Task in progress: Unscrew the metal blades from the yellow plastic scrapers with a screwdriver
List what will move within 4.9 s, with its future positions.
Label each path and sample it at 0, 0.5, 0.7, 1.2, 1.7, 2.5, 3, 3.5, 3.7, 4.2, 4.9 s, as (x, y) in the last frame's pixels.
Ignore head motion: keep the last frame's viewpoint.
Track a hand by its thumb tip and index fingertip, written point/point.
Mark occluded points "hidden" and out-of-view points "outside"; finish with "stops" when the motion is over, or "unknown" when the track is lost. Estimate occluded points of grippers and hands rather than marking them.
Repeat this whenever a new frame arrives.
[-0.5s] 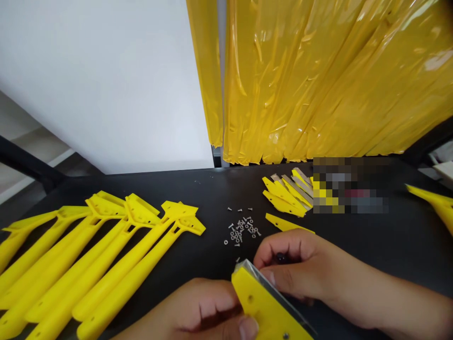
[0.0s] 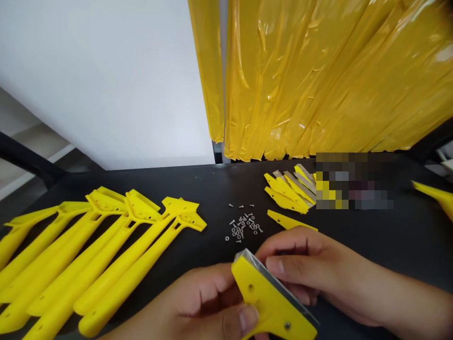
yellow scraper with metal blade: (260, 312) (250, 305) (240, 297) (195, 246) (199, 255) (204, 258) (205, 260) (213, 277) (219, 289) (225, 300) (225, 299)
small red-handled screwdriver: hidden hidden hidden (290, 217) (272, 263) (283, 257) (282, 255) (313, 229) (304, 231) (293, 233) (292, 232)

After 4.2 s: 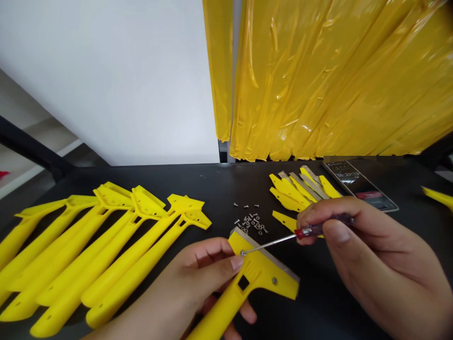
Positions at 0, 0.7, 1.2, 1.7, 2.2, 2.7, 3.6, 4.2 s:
yellow scraper with metal blade: (232, 297) (231, 297) (230, 296) (231, 294) (232, 293) (231, 285) (228, 282) (229, 281)
small red-handled screwdriver: (303, 233) (302, 233) (302, 234) (309, 254) (300, 231) (295, 252) (291, 276) (289, 271)
left hand: (251, 252)/(256, 265) (246, 254)/(251, 264) (245, 249)/(248, 261) (247, 249)/(246, 263) (248, 251)/(251, 265) (250, 250)/(241, 265) (251, 253)/(241, 261) (250, 251)/(237, 260)
right hand: (319, 226)/(308, 222) (320, 225)/(308, 221) (322, 222)/(310, 220) (319, 267)/(314, 251) (312, 226)/(305, 218) (302, 262)/(301, 256) (301, 289)/(291, 278) (313, 280)/(289, 287)

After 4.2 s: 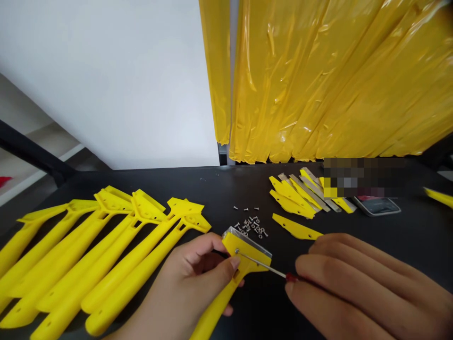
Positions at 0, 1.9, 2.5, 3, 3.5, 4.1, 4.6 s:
right hand: (314, 287)/(290, 295) (305, 278)/(304, 284) (310, 275)/(301, 280) (311, 276)/(300, 280) (311, 274)/(296, 276) (309, 273)/(297, 276) (312, 277)/(302, 274)

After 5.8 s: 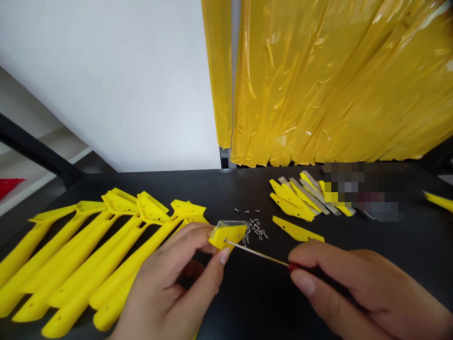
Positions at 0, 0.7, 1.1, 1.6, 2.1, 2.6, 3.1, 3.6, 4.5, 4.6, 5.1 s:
yellow scraper with metal blade: (224, 244) (242, 269) (317, 231) (378, 234) outside stops
small red-handled screwdriver: (290, 266) (284, 257) (323, 249) (325, 222) (326, 204) (327, 191) (318, 199) (320, 197) (311, 299) (305, 297) (296, 281)
yellow plastic scraper handle: (147, 248) (147, 248) (147, 248) (170, 220) (169, 224) (170, 227) (172, 227) (219, 295) (216, 335) outside (240, 337)
yellow plastic scraper handle: (131, 288) (131, 288) (131, 288) (131, 288) (188, 229) (200, 226) (167, 272) (177, 267) stops
yellow plastic cover plate: hidden hidden hidden hidden hidden hidden hidden hidden (282, 270) (279, 269) (268, 268)
left hand: (227, 253)/(226, 260) (210, 228)/(212, 233) (228, 259)/(231, 234) (181, 234)/(181, 222) (179, 223)/(182, 224) (192, 226)/(196, 214) (197, 220)/(201, 207) (236, 247)/(239, 267) (255, 338)/outside outside outside
right hand: (290, 272)/(296, 295) (292, 278)/(276, 262) (336, 251)/(347, 265) unknown

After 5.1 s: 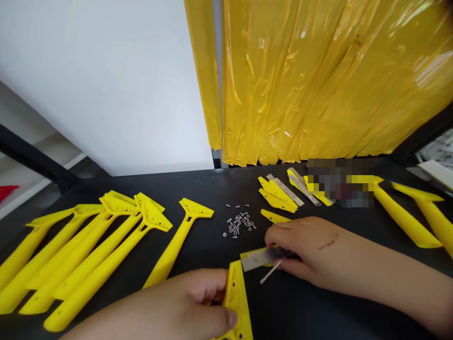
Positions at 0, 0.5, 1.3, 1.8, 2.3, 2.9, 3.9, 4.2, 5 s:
small red-handled screwdriver: (279, 263) (278, 270) (299, 193) (276, 254) (295, 231) (274, 255) (272, 257) (271, 257) (269, 261)
yellow plastic scraper handle: (232, 316) (234, 304) (222, 318) (222, 313) (220, 313) (207, 295) (219, 303) (219, 304) (223, 305)
metal scraper blade: (263, 257) (260, 260) (283, 267) (268, 257) (279, 270) (242, 259) stops
yellow plastic cover plate: (255, 253) (259, 257) (260, 262) (260, 262) (260, 262) hidden hidden hidden hidden
left hand: (241, 325)/(251, 337) (261, 326)/(258, 324) (256, 291)/(256, 297) (252, 288)/(252, 289) (252, 288)/(258, 286) (239, 243)/(233, 267) (250, 262)/(251, 273) (249, 263)/(250, 272) (245, 257)/(244, 281)
right hand: (281, 257)/(277, 255) (283, 256)/(278, 260) (297, 191)/(305, 194) (269, 264)/(274, 258) (274, 252)/(281, 253) (256, 271)/(271, 273) (248, 267)/(263, 272) (247, 269)/(263, 272) (246, 272)/(262, 275)

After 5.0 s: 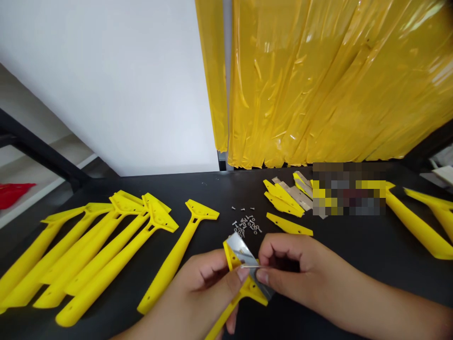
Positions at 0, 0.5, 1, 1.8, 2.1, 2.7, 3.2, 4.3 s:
small red-handled screwdriver: (276, 265) (273, 266) (272, 268) (290, 261) (287, 247) (273, 252) (269, 258) (292, 258)
yellow plastic scraper handle: (229, 308) (227, 307) (222, 304) (206, 286) (219, 303) (226, 307) (230, 318) (223, 293)
metal scraper blade: (251, 264) (247, 263) (240, 254) (227, 239) (240, 258) (234, 249) (253, 259) (253, 263)
yellow plastic cover plate: hidden hidden hidden (278, 276) (271, 265) (254, 267) (251, 277) (236, 266)
left hand: (252, 260)/(250, 285) (251, 254)/(245, 287) (250, 255)/(242, 277) (232, 237)/(227, 255) (245, 253)/(243, 271) (246, 256)/(258, 264) (265, 278)/(262, 274) (247, 278)/(260, 268)
right hand: (253, 276)/(269, 280) (248, 282)/(266, 285) (253, 275)/(268, 285) (291, 278)/(294, 276) (264, 264)/(280, 271) (252, 265)/(264, 270) (246, 282)/(264, 275) (258, 281)/(257, 261)

